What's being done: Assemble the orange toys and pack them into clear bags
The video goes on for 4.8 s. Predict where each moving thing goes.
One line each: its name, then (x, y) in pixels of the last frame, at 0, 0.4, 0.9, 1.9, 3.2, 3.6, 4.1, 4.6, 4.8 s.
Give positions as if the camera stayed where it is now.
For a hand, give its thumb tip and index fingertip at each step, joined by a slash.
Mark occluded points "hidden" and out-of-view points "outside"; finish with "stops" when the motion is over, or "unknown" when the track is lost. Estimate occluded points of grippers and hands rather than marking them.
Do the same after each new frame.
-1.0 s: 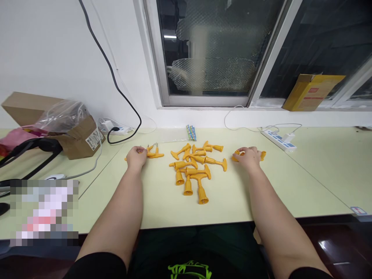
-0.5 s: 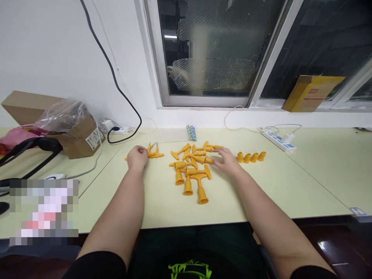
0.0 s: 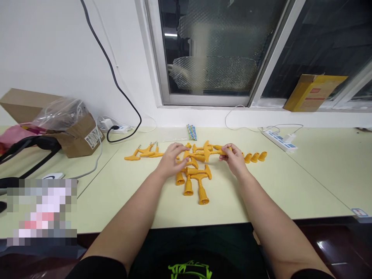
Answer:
orange T-handle corkscrew: (208, 152) (195, 160) (188, 158) (186, 158) (147, 153) stops
orange T-handle corkscrew: (194, 163) (194, 163) (194, 163) (194, 163) (194, 163) (194, 163) (192, 162) (187, 156) (197, 158)
orange cone cap: (224, 151) (209, 161) (207, 158) (210, 158) (228, 161) (228, 161) (236, 159) stops
orange cone cap: (180, 165) (180, 165) (180, 165) (180, 165) (180, 165) (180, 165) (180, 164) (179, 151) (189, 158)
left hand: (186, 158)/(189, 151) (196, 163)/(199, 160) (190, 154)/(189, 152) (185, 153)/(185, 150) (150, 151)/(146, 150) (174, 154)/(173, 150) (184, 168)/(187, 162) (186, 157)/(181, 146) (194, 164)/(187, 151)
right hand: (221, 148)/(222, 150) (208, 154)/(211, 160) (207, 162)/(204, 156) (209, 161)/(208, 158) (238, 156)/(238, 154) (224, 156)/(224, 151) (236, 158)/(234, 154) (214, 158)/(212, 149) (200, 170)/(199, 149)

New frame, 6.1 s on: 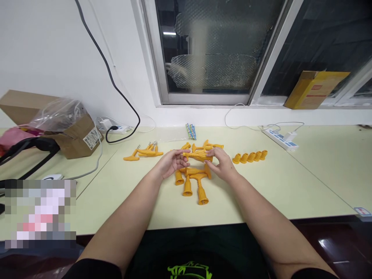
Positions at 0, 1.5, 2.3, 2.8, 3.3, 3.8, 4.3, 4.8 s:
orange T-handle corkscrew: (131, 157) (131, 157) (131, 157) (125, 163) (121, 166) (126, 164) stops
orange T-handle corkscrew: (156, 153) hidden (157, 154) (156, 158) (155, 159) (151, 159) stops
orange T-handle corkscrew: (188, 155) (165, 146) (149, 154) (147, 157) (144, 162) (139, 169) stops
orange T-handle corkscrew: (205, 171) (205, 171) (205, 171) (205, 171) (205, 171) (201, 164) (197, 157) (194, 160)
orange cone cap: (205, 157) (216, 156) (222, 160) stops
orange cone cap: (191, 171) (191, 171) (191, 171) (191, 171) (191, 171) (190, 171) (215, 155) (211, 163)
left hand: (185, 153)/(189, 153) (166, 145)/(160, 141) (162, 157)/(159, 150) (160, 161)/(157, 155) (156, 157)/(151, 157) (178, 157)/(181, 154) (197, 171)/(199, 156) (194, 166)/(198, 156)
right hand: (207, 161)/(207, 159) (214, 157)/(212, 152) (220, 158)/(223, 154) (214, 157)/(215, 155) (210, 162)/(209, 159) (193, 176)/(186, 167) (211, 150)/(218, 151) (205, 156)/(206, 162)

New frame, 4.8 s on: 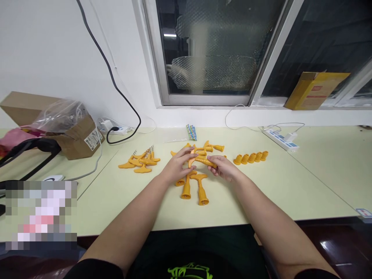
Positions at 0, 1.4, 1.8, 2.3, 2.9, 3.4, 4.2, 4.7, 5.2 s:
orange T-handle corkscrew: (195, 160) (162, 158) (161, 159) (158, 161) (154, 165) (154, 165) (154, 165) hidden hidden
orange T-handle corkscrew: (177, 165) (177, 165) (177, 165) (176, 166) (181, 158) (190, 159) (181, 161) (159, 148) (157, 157)
orange cone cap: (212, 164) (232, 157) stops
orange cone cap: (179, 183) (179, 183) (179, 183) (178, 182) (200, 155) (207, 169) (207, 164) (211, 163) (216, 163)
left hand: (195, 167)/(199, 156) (164, 163)/(166, 160) (168, 165)/(164, 165) (173, 172)/(180, 171) (190, 159)/(190, 157) (195, 161)/(195, 158) (184, 153)/(181, 155) (163, 147)/(160, 149) (161, 155)/(159, 155)
right hand: (206, 156)/(207, 163) (233, 151)/(232, 152) (234, 151)/(234, 152) (216, 156)/(215, 156) (209, 161)/(205, 151) (202, 161)/(203, 167) (203, 166)/(199, 163) (211, 160)/(210, 157) (216, 155)/(217, 153)

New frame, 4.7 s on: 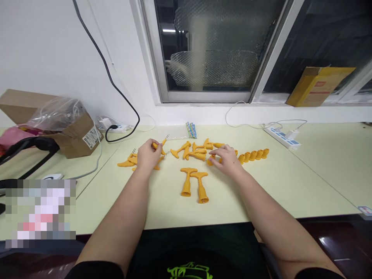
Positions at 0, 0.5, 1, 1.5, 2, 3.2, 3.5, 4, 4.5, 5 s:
orange T-handle corkscrew: (158, 146) (156, 156) (161, 159) (158, 159) (154, 158) (154, 158) (154, 158) (154, 158) (154, 158) hidden
orange T-handle corkscrew: (176, 153) (176, 153) (176, 153) (176, 153) (177, 153) (173, 145) (175, 150) (190, 156) (186, 154) (167, 145)
orange cone cap: (186, 145) (186, 145) (186, 145) (186, 145) (186, 145) (182, 141) (189, 151) (209, 157) (207, 157) (213, 155)
left hand: (162, 145)/(160, 147) (161, 153)/(158, 153) (162, 156)/(160, 153) (165, 153)/(165, 150) (177, 158)/(181, 154) (171, 144)/(174, 143) (172, 142)/(176, 141) (185, 157)/(188, 144) (186, 150)/(185, 146) (169, 144)/(168, 141)
right hand: (211, 158)/(210, 155) (217, 153)/(217, 151) (221, 156)/(226, 154) (218, 159)/(224, 156) (217, 160)/(223, 158) (216, 154)/(217, 152) (212, 158)/(210, 146) (210, 151)/(209, 156) (207, 159)/(206, 156) (211, 158)/(210, 148)

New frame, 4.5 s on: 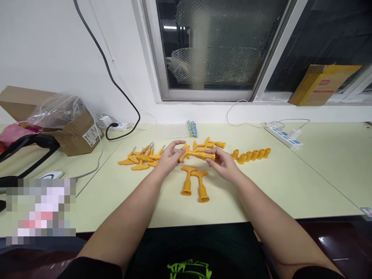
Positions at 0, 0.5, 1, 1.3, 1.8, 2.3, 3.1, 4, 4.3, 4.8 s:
orange T-handle corkscrew: (186, 153) (167, 144) (174, 157) (174, 158) (168, 157) (163, 160) (155, 166) hidden hidden hidden
orange T-handle corkscrew: (187, 151) (187, 151) (187, 151) (187, 151) (187, 151) (187, 153) (192, 149) (178, 149) (173, 145) (179, 157)
orange cone cap: (208, 157) (214, 154) (214, 160) (224, 154) (235, 152) hidden hidden hidden hidden hidden
orange cone cap: (201, 156) (201, 156) (201, 156) (201, 156) (201, 156) (201, 156) (204, 157) (209, 152) (218, 152) (223, 153)
left hand: (187, 149)/(185, 145) (169, 143)/(168, 139) (176, 159)/(178, 158) (176, 161)/(177, 159) (172, 159)/(174, 153) (183, 158)/(190, 154) (188, 152)/(190, 146) (178, 145)/(177, 152) (174, 145)/(173, 148) (181, 160)/(182, 157)
right hand: (207, 159)/(206, 155) (212, 157)/(211, 147) (211, 162)/(214, 159) (221, 157)/(222, 154) (233, 153)/(234, 150) (213, 157)/(211, 150) (202, 158)/(202, 155) (209, 154)/(208, 150) (213, 153)/(215, 148) (215, 156)/(210, 147)

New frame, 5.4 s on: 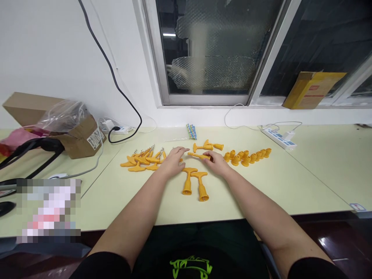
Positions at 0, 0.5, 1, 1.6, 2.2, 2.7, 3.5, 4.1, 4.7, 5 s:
orange T-handle corkscrew: (192, 155) (191, 158) (186, 161) (187, 158) (173, 152) (171, 156) (171, 156) (172, 160) (173, 156) (173, 156)
orange cone cap: (206, 157) (208, 161) (207, 158) (205, 156) (217, 158) hidden hidden (217, 162) (218, 157) (223, 157)
left hand: (183, 163)/(189, 150) (194, 161)/(196, 157) (189, 151)/(187, 152) (188, 151)/(183, 154) (173, 146)/(168, 148) (169, 154)/(168, 154) (168, 156)/(168, 155) (169, 157)/(169, 155) (176, 156)/(176, 156) (176, 157)/(176, 156)
right hand: (205, 159)/(203, 156) (204, 157)/(205, 160) (204, 162)/(204, 159) (207, 158)/(203, 153) (215, 159)/(216, 159) (208, 159)/(204, 152) (222, 158)/(218, 156) (220, 166)/(212, 159) (218, 160)/(221, 155) (224, 159)/(222, 156)

